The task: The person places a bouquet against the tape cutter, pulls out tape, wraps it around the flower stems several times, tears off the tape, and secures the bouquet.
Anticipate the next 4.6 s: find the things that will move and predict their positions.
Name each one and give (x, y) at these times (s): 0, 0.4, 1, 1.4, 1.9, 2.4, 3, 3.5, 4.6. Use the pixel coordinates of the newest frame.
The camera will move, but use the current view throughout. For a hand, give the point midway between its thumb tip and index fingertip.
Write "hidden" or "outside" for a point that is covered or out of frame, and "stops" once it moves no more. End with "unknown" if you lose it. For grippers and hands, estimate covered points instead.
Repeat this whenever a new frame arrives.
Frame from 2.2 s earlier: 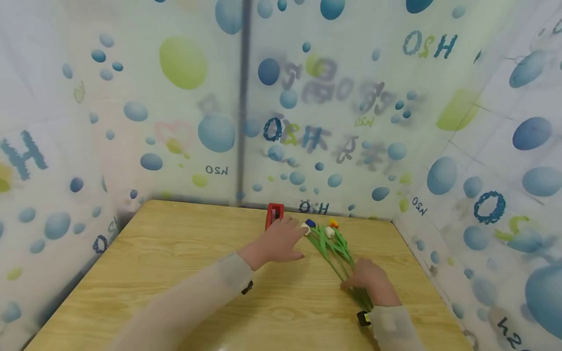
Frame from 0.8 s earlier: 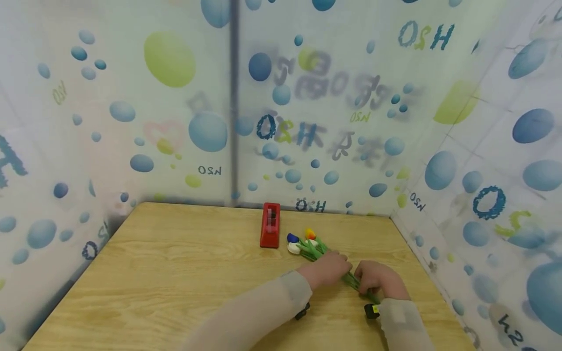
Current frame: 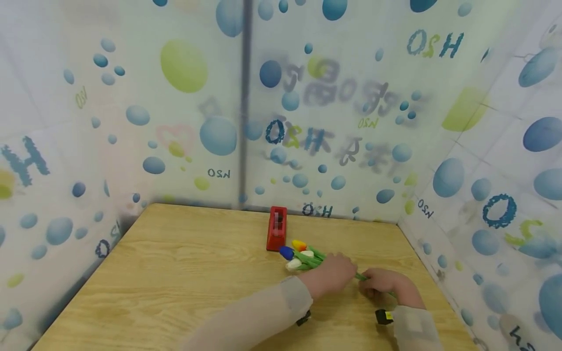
bouquet of artificial tulips: (318, 260) (298, 260) (271, 259) (249, 252) (228, 254) (224, 255) (223, 254) (223, 254) (229, 255)
left hand: (344, 277) (326, 272) (297, 268) (275, 259) (257, 259) (252, 260) (257, 259) (256, 260) (264, 232)
right hand: (359, 290) (340, 284) (311, 278) (300, 271) (284, 266) (276, 268) (275, 268) (278, 266) (282, 247)

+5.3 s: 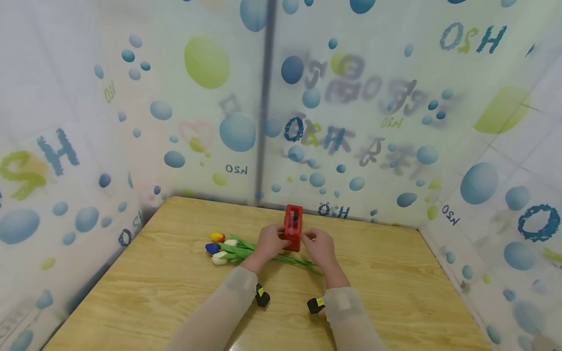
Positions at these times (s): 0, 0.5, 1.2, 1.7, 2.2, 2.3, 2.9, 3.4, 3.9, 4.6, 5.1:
right hand: (296, 236) (288, 232) (287, 230) (290, 228) (290, 228) (290, 228) (290, 232) (289, 239) (288, 244) (286, 247) (285, 251)

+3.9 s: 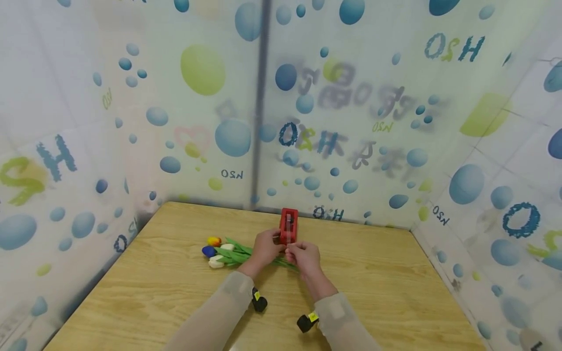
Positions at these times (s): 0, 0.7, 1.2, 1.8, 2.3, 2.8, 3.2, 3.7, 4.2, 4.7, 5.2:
right hand: (284, 246) (282, 249) (281, 253) (280, 264) (281, 265) (282, 268) (284, 263) (289, 267) stops

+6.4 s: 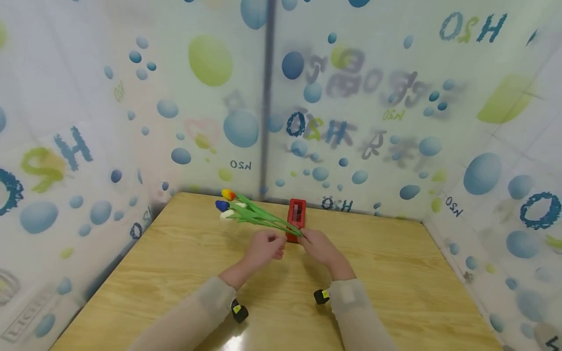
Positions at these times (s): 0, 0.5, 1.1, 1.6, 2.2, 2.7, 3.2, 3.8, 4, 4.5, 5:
left hand: (282, 241) (283, 217) (282, 221) (282, 223) (281, 220) (278, 218) (280, 222) (280, 219) (281, 220) (282, 222) (284, 225)

